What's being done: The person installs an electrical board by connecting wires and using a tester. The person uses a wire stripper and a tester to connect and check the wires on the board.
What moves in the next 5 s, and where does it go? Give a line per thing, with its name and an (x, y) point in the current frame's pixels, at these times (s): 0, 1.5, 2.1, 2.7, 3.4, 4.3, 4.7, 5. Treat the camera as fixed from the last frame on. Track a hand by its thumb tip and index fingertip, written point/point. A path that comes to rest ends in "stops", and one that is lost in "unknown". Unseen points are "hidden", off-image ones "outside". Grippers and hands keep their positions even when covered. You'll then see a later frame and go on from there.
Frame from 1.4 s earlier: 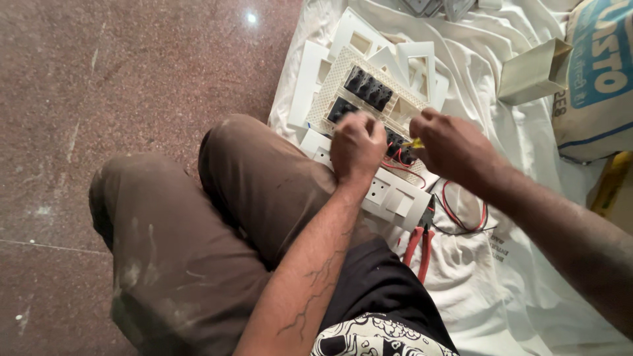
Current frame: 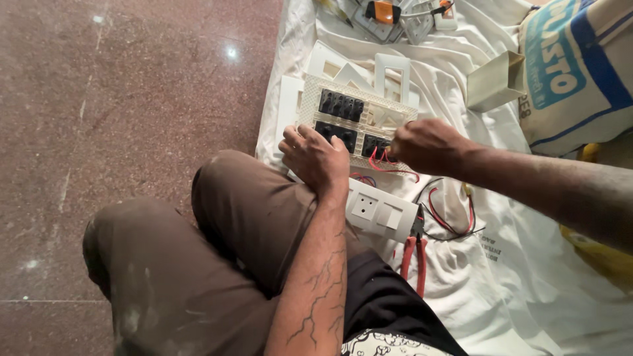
yellow tester screwdriver: (389, 151) hidden hidden hidden hidden (418, 169) (414, 179) (414, 179)
looped red jumper wire: (382, 162) (382, 162) (382, 162) (382, 162) (382, 162) (395, 152) (376, 131) (381, 141)
left hand: (331, 139)/(305, 132) (334, 141)/(309, 136) (334, 141)/(307, 136) (333, 142)/(306, 136) (330, 146)/(305, 140) (380, 159)/(379, 158) (361, 146)/(358, 153) (362, 148)/(364, 158)
right hand: (395, 151)/(406, 149) (405, 150)/(412, 148) (409, 153)/(415, 152) (397, 149)/(408, 150) (399, 155)/(409, 161) (412, 178)/(421, 170) (372, 176)/(368, 161) (376, 186)/(376, 170)

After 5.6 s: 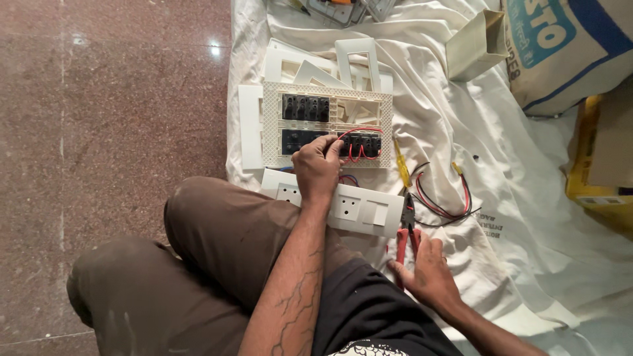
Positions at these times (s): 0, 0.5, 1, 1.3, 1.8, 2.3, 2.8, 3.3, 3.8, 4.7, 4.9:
red-handled pliers: (408, 234) (428, 241) (387, 205) (379, 192) (382, 189) (382, 189) (380, 189) (381, 190) (381, 187) (381, 178) (383, 177)
looped red jumper wire: (356, 138) (357, 143) (355, 143) (368, 148) (359, 153) (359, 153) (379, 158) (377, 159) (379, 160) (365, 174) (363, 173)
left hand: (338, 139)/(337, 135) (338, 144)/(339, 141) (337, 149)/(338, 140) (343, 154)/(347, 149) (348, 160)/(354, 154) (348, 162)/(355, 155) (357, 161)/(358, 157) (352, 163)/(360, 155) (353, 165)/(361, 157) (356, 163)/(358, 156) (360, 161)/(361, 158)
right hand: (391, 265)/(421, 231) (431, 271)/(419, 243) (392, 223)/(392, 229) (385, 207)/(379, 211) (383, 202)/(373, 191) (383, 200)/(375, 195) (376, 207)/(374, 208) (381, 206)/(374, 198) (377, 210)/(386, 216) (389, 195)/(398, 201) (388, 195)/(398, 204)

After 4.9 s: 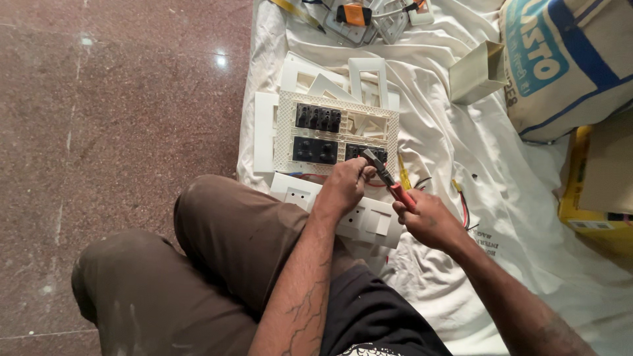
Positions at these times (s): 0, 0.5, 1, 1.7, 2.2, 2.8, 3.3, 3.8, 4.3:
red-handled pliers: (394, 186) (383, 187) (416, 243) (394, 277) (394, 277) (394, 277) (394, 277) (394, 277) (400, 277)
red and black wire bundle with yellow tip: (465, 214) (465, 214) (465, 214) (475, 201) (484, 197) (427, 167) (333, 160) (309, 139) (316, 157)
looped red jumper wire: (374, 182) (371, 176) (367, 169) stops
left hand: (372, 170)/(373, 166) (362, 166)/(362, 168) (357, 145)/(357, 162) (350, 141)/(350, 149) (372, 146)/(375, 143) (361, 149)/(351, 143) (382, 203)/(380, 192) (367, 169)/(370, 167) (364, 170)/(361, 171)
right hand: (396, 205)/(405, 214) (384, 211)/(384, 214) (413, 253)/(412, 264) (416, 194)/(420, 192) (524, 164)/(514, 171) (465, 161)/(458, 162) (400, 189)/(394, 198) (394, 228)/(397, 228) (391, 289)/(411, 264)

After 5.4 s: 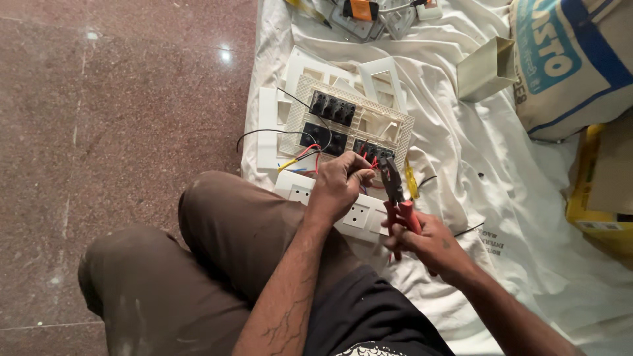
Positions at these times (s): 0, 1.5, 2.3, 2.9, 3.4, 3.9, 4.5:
red-handled pliers: (398, 206) (425, 191) (417, 257) stops
left hand: (369, 170)/(368, 168) (354, 148)/(333, 157) (347, 151)/(351, 149) (370, 170)/(371, 163) (366, 172)/(371, 169) (357, 170)/(364, 166) (355, 174)/(363, 169)
right hand: (395, 226)/(387, 226) (414, 200)/(408, 206) (379, 158)/(384, 139) (384, 169)/(382, 162) (379, 174)/(381, 171) (374, 173)/(371, 178) (378, 172)/(375, 175)

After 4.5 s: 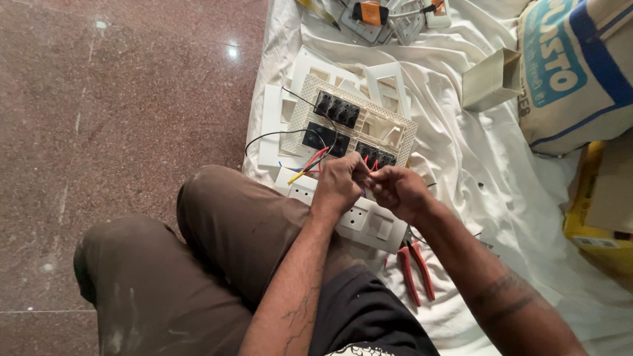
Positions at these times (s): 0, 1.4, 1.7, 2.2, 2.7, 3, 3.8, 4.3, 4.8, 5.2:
yellow tester screwdriver: (410, 182) (410, 182) (410, 182) (410, 182) (416, 178) (431, 164) (388, 159) (384, 156) (381, 154) (377, 156)
red and black wire bundle with yellow tip: (318, 156) (320, 158) (311, 156) (306, 153) (312, 153) (313, 153) stops
left hand: (357, 176)/(365, 172) (349, 168)/(357, 163) (353, 162)/(353, 162) (342, 166)/(352, 155) (353, 158)/(351, 153) (353, 158)/(350, 152) (355, 158)/(351, 161) (355, 158)/(353, 163) (354, 162)/(356, 154) (353, 156)/(353, 162)
right hand: (379, 176)/(376, 179) (369, 168)/(368, 170) (369, 167)/(370, 156) (362, 162)/(358, 170) (409, 187)/(418, 181) (434, 173)/(431, 162) (382, 165)/(380, 154) (369, 158)/(377, 161) (373, 156)/(377, 152) (380, 155)/(384, 154)

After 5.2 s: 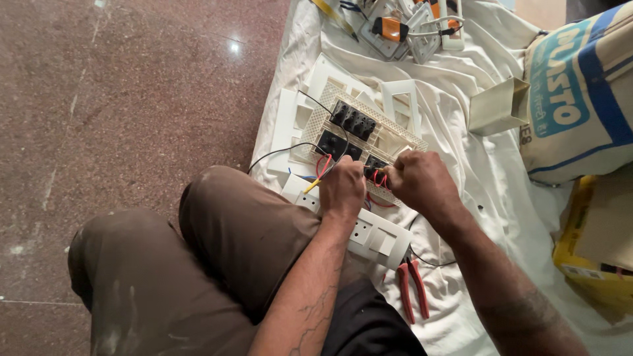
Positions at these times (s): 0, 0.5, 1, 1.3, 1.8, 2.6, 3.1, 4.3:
looped red jumper wire: (378, 178) (378, 179) (382, 188) stops
left hand: (359, 169)/(358, 175) (358, 168)/(359, 178) (363, 167)/(363, 174) (365, 167)/(364, 173) (364, 169)/(363, 170) (352, 168)/(360, 150) (358, 169)/(354, 144) (358, 167)/(356, 152)

